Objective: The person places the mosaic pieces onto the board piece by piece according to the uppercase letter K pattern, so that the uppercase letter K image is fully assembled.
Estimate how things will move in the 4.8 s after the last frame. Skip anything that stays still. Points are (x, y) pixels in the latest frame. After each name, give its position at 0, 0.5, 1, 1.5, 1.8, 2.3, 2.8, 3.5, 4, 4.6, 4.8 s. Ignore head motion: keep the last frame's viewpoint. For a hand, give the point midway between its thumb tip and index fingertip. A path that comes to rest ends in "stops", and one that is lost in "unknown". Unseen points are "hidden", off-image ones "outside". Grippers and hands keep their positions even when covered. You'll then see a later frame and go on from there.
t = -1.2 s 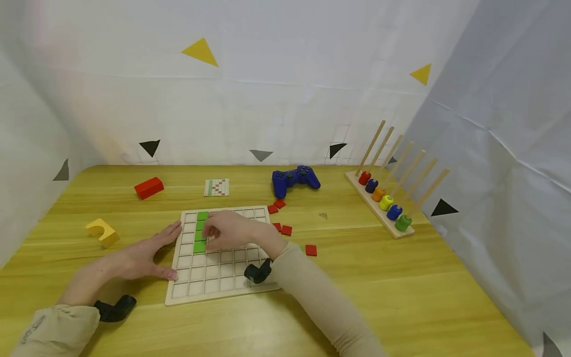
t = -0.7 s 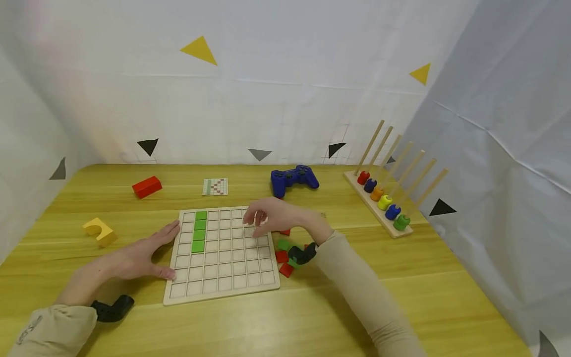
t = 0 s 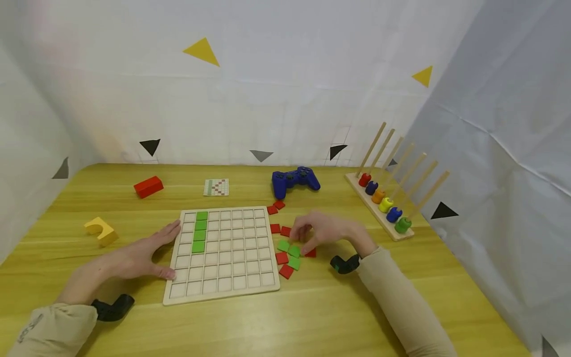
green square tile: (294, 251) (294, 250) (295, 244) (293, 241) (292, 240) (292, 239) (258, 238) (203, 254) (197, 256) stops
right hand: (302, 247) (301, 251) (302, 244) (301, 241) (300, 241) (300, 240) (269, 241) (213, 253) (208, 258) (206, 262) (206, 262)

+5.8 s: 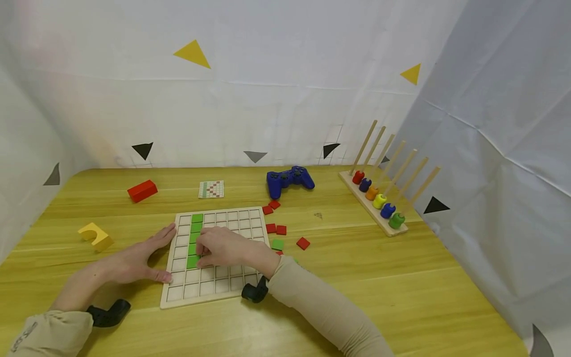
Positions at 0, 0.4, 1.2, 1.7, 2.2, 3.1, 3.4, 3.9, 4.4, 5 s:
green square tile: (277, 245) (277, 245) (277, 245) (277, 245) (277, 243) (280, 241) (280, 241) (279, 241) (278, 242) (228, 254)
right hand: (204, 262) (208, 257) (281, 234) (287, 238) (285, 244) (288, 243) (287, 243) (287, 243) (286, 243) (238, 256)

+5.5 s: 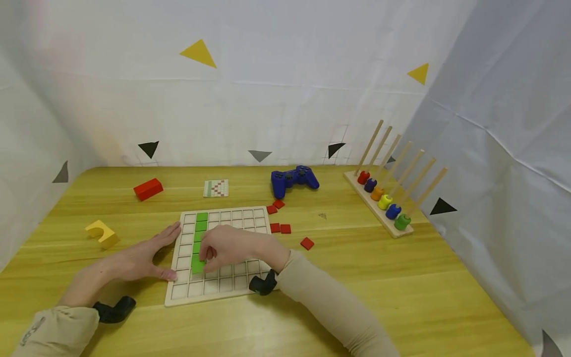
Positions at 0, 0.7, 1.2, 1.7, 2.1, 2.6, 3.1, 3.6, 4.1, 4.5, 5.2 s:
right hand: (208, 268) (207, 275) (206, 275) (207, 273) (207, 273) (214, 262) (270, 242) (300, 242) (298, 257) stops

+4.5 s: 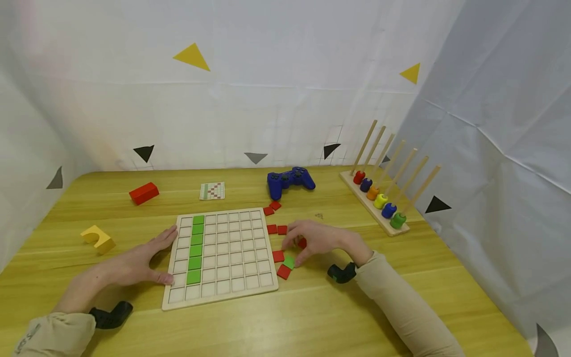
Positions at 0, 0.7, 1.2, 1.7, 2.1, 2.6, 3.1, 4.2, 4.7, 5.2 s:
green square tile: (289, 263) (288, 261) (289, 261) (290, 262) (291, 258) (271, 252) (229, 257) (195, 290) stops
right hand: (294, 259) (296, 261) (297, 262) (299, 263) (300, 259) (280, 252) (239, 258) (207, 290) (203, 294) (203, 292)

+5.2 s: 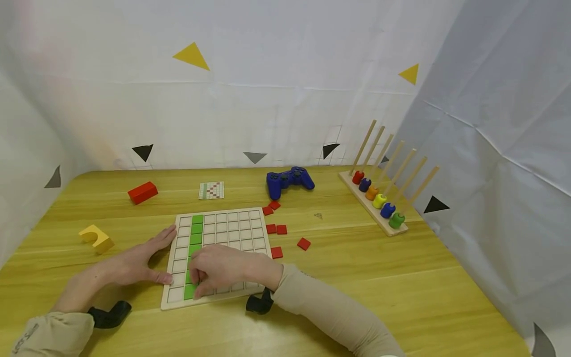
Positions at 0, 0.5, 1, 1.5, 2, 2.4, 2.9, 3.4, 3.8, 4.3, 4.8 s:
red square tile: (274, 205) (274, 205) (274, 205) (274, 205) (274, 205) (273, 205) (277, 209) (278, 209) (278, 216) (279, 215) (255, 208)
right hand: (201, 292) (198, 291) (198, 289) (238, 240) (283, 214) (285, 213) (285, 212) (285, 211) (288, 217) (289, 215) (266, 208)

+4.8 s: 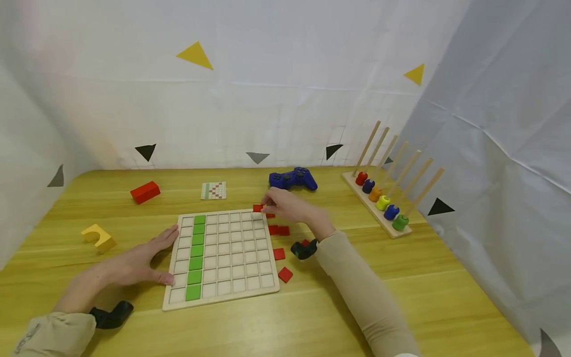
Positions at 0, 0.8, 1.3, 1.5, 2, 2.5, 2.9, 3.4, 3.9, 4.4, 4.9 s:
red square tile: (258, 208) (243, 213) stops
right hand: (269, 208) (254, 213) (256, 215) (256, 215) (255, 214) (255, 215) (254, 216) (270, 210) (277, 214) stops

